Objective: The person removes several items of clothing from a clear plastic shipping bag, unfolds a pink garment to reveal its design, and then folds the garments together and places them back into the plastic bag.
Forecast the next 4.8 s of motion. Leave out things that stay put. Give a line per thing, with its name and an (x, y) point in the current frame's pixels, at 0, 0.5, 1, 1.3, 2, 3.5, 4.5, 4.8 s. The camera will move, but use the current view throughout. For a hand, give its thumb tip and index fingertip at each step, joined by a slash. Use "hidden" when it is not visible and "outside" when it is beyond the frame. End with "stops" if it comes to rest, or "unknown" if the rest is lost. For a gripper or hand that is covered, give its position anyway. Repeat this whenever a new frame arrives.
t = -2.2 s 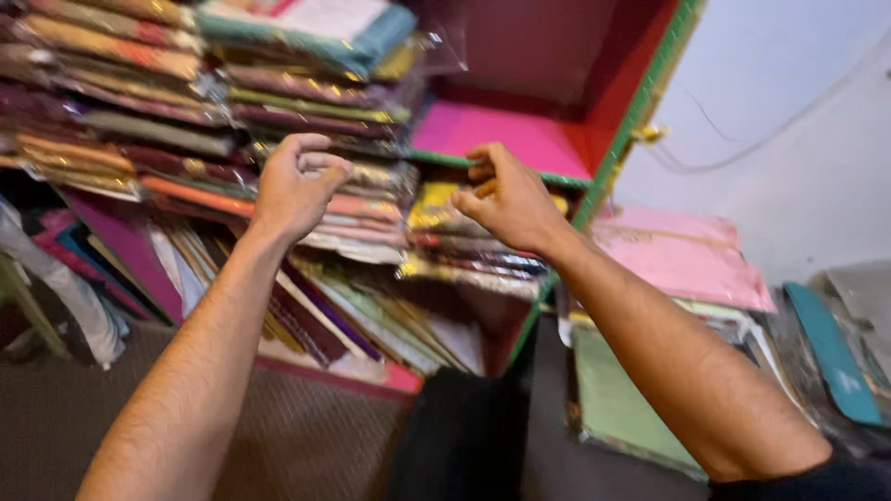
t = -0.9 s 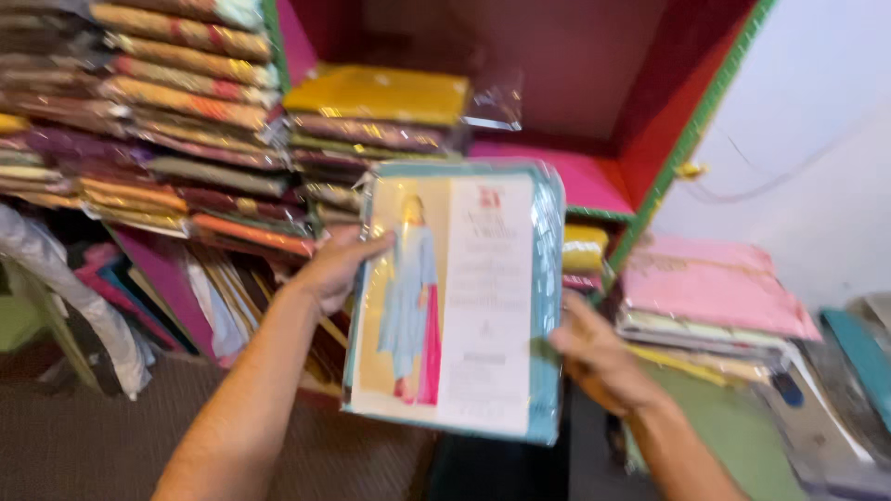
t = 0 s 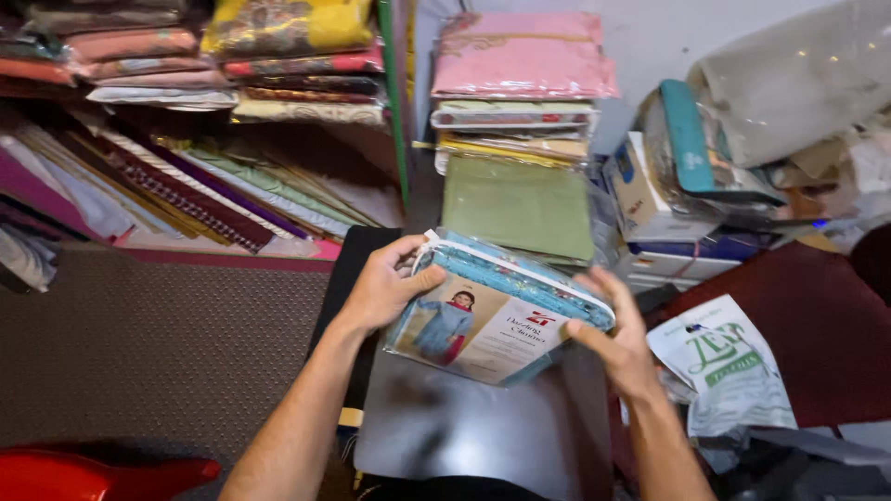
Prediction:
clear plastic zipper bag: (494, 313) (513, 385) (491, 384) (475, 373) (503, 355) (545, 363) (523, 361) (495, 360)
printed card with dress photo: (480, 327) (545, 389) (527, 386) (495, 376) (507, 371) hidden hidden (491, 386)
light blue embroidered garment: (508, 281) (488, 394) (470, 390) (455, 369) (499, 329) (602, 352) (521, 348) (499, 343)
left hand: (451, 270)/(440, 243) (551, 324)/(524, 288) (530, 348)/(511, 299) (498, 321)/(488, 303) (470, 332)/(466, 328) (477, 349)/(493, 331) (481, 363)/(464, 370) (456, 354)/(444, 352)
right hand: (570, 323)/(598, 269) (533, 293)/(539, 270) (532, 296)/(544, 296) (525, 301)/(533, 315) (566, 307)/(574, 321) (484, 341)/(498, 357) (496, 365)/(513, 381) (555, 348)/(577, 357)

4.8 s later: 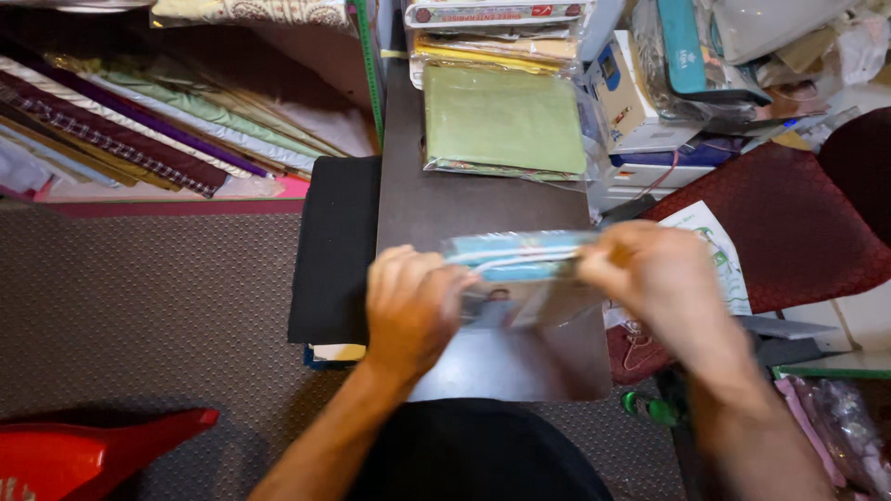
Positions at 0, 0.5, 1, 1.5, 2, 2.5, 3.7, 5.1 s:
clear plastic zipper bag: (518, 276) (562, 278) (598, 272) (568, 283) (563, 300) (552, 311) (511, 306) (423, 278)
printed card with dress photo: (518, 302) (537, 306) (553, 306) (516, 309) (525, 319) hidden (523, 300) (556, 241)
light blue embroidered garment: (518, 257) (552, 262) (567, 259) (530, 273) (553, 284) (579, 297) (504, 302) (495, 310)
left hand: (474, 273)/(461, 273) (477, 268)/(463, 272) (505, 300)/(486, 286) (503, 336)/(492, 323) (515, 342)/(474, 249) (507, 334)/(491, 240) (391, 254)/(388, 283) (335, 276)/(342, 249)
right hand: (575, 257)/(597, 264) (660, 279)/(669, 302) (678, 261)/(690, 246) (548, 334)/(524, 239) (530, 321)/(518, 282) (635, 321)/(577, 296) (597, 289)/(608, 270) (629, 254)/(627, 258)

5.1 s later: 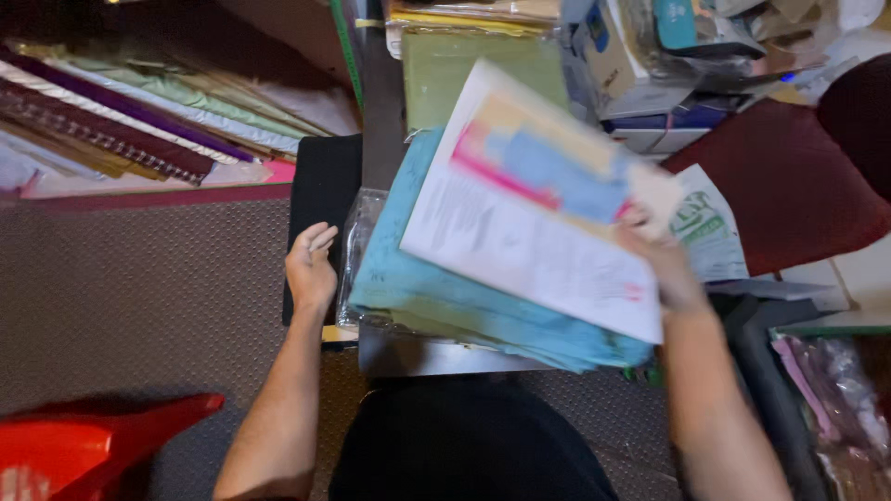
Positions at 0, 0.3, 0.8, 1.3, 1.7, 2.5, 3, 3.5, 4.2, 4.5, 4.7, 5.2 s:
printed card with dress photo: (540, 206) (503, 267) (697, 259) (613, 282) (477, 190) (467, 186) stops
light blue embroidered garment: (480, 278) (464, 278) (482, 279) (488, 276) (485, 275) (504, 269) (501, 270) (500, 263) (493, 266) (494, 267) (504, 266) (464, 275)
left hand: (320, 253)/(325, 225) (335, 263)/(347, 242) (377, 282)/(384, 246) (403, 292)/(397, 243) (408, 295)/(401, 235) (473, 261)/(504, 242) (467, 248)/(491, 243) (529, 269)/(514, 248) (532, 308)/(534, 236) (544, 277)/(544, 255) (568, 241)/(562, 240) (375, 237)/(369, 252)
right hand: (613, 214)/(613, 219) (551, 274)/(573, 266) (736, 305)/(752, 305) (624, 296)/(635, 288) (576, 275)/(575, 267) (598, 290)/(612, 275) (564, 294)/(585, 299) (505, 311)/(504, 294) (594, 298)/(598, 256) (606, 275)/(601, 272) (606, 241)/(595, 256) (526, 304)/(525, 286)

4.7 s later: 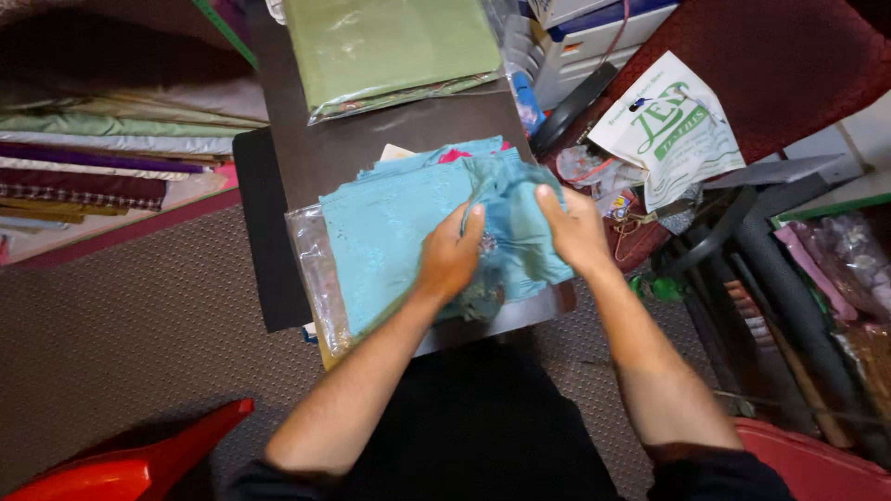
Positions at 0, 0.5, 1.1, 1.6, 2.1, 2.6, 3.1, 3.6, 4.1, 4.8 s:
light blue embroidered garment: (445, 237) (409, 254) (357, 260) (376, 251) (400, 235) (528, 221) (409, 244) stops
pink embroidered garment: (454, 156) (454, 156) (454, 156) (454, 156) (454, 156) (454, 156) (454, 156) (399, 242) (398, 245) (411, 247)
left hand: (484, 206)/(488, 200) (281, 249)/(284, 265) (115, 313)/(116, 315) (353, 264)/(327, 257) (420, 251)/(406, 214) (390, 268)/(376, 241) (390, 265)/(368, 235) (463, 319)/(452, 260) (426, 267)/(423, 261) (387, 242)/(379, 249)
right hand: (539, 188)/(533, 206) (457, 283)/(455, 262) (485, 257)/(505, 228) (460, 264)/(468, 227) (388, 284)/(410, 224) (616, 221)/(621, 191) (517, 230)/(524, 208) (470, 241)/(477, 220) (487, 247)/(490, 251) (483, 229)/(484, 222)

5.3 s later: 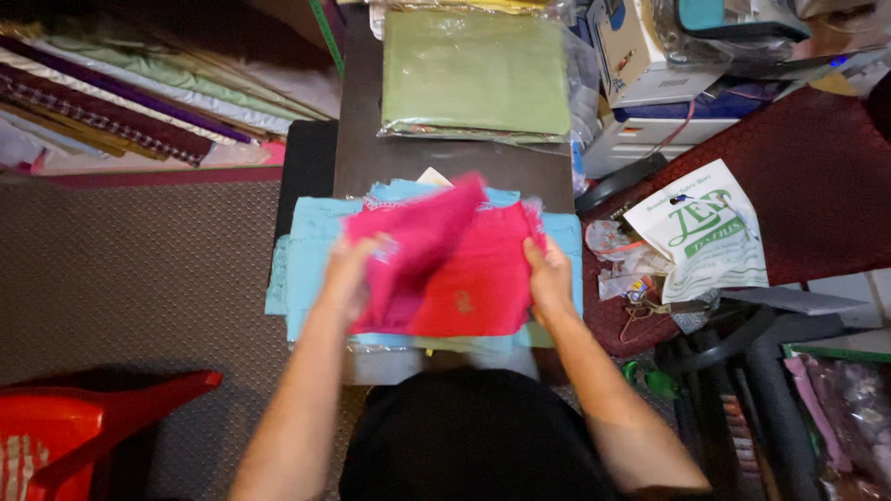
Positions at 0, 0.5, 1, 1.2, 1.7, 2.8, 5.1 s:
pink embroidered garment: (443, 267) (432, 277) (414, 280) (418, 285) (387, 278) (381, 281) (552, 286)
left hand: (388, 241)/(380, 227) (278, 293)/(269, 284) (465, 285)/(464, 282) (384, 285)/(380, 292) (237, 259)/(231, 248) (257, 277)/(255, 266) (264, 240)/(246, 221)
right hand: (521, 236)/(520, 226) (589, 265)/(588, 264) (443, 356)/(444, 304) (510, 288)/(524, 264) (493, 245)/(516, 240) (494, 263)/(509, 240) (867, 244)/(855, 254)

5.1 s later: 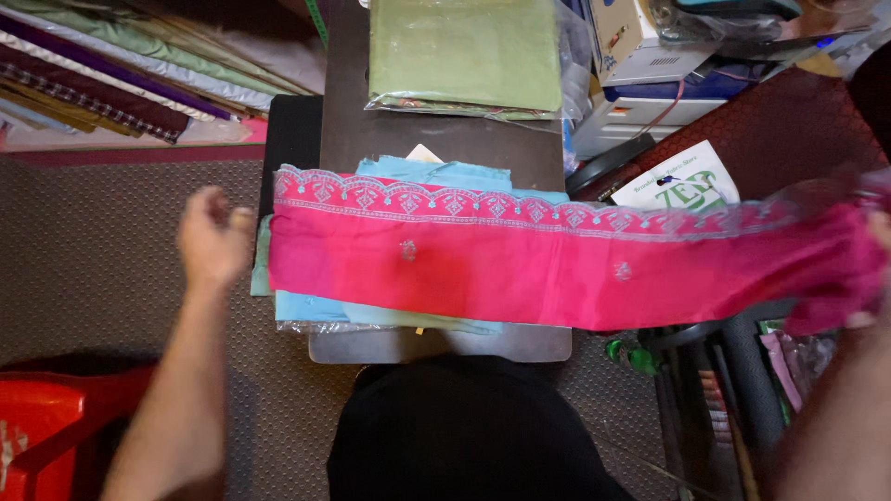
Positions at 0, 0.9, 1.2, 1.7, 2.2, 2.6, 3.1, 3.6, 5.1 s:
pink embroidered garment: (543, 262) (428, 252) (430, 254) (419, 249) (421, 252) (374, 247) (365, 246) (439, 270) (424, 275)
left hand: (250, 213)/(230, 193) (381, 214)/(360, 226) (328, 224)/(314, 213) (332, 229)/(318, 224) (329, 246)/(317, 243) (214, 206)/(214, 211) (208, 201)/(211, 198) (300, 231)/(295, 219) (307, 272)/(294, 249)
right hand: (852, 215)/(839, 226) (519, 296)/(522, 274) (545, 286)/(553, 263) (438, 321)/(430, 296) (481, 306)/(476, 284) (521, 267)/(544, 248) (508, 235)/(513, 238) (612, 253)/(613, 242) (586, 322)/(580, 313)

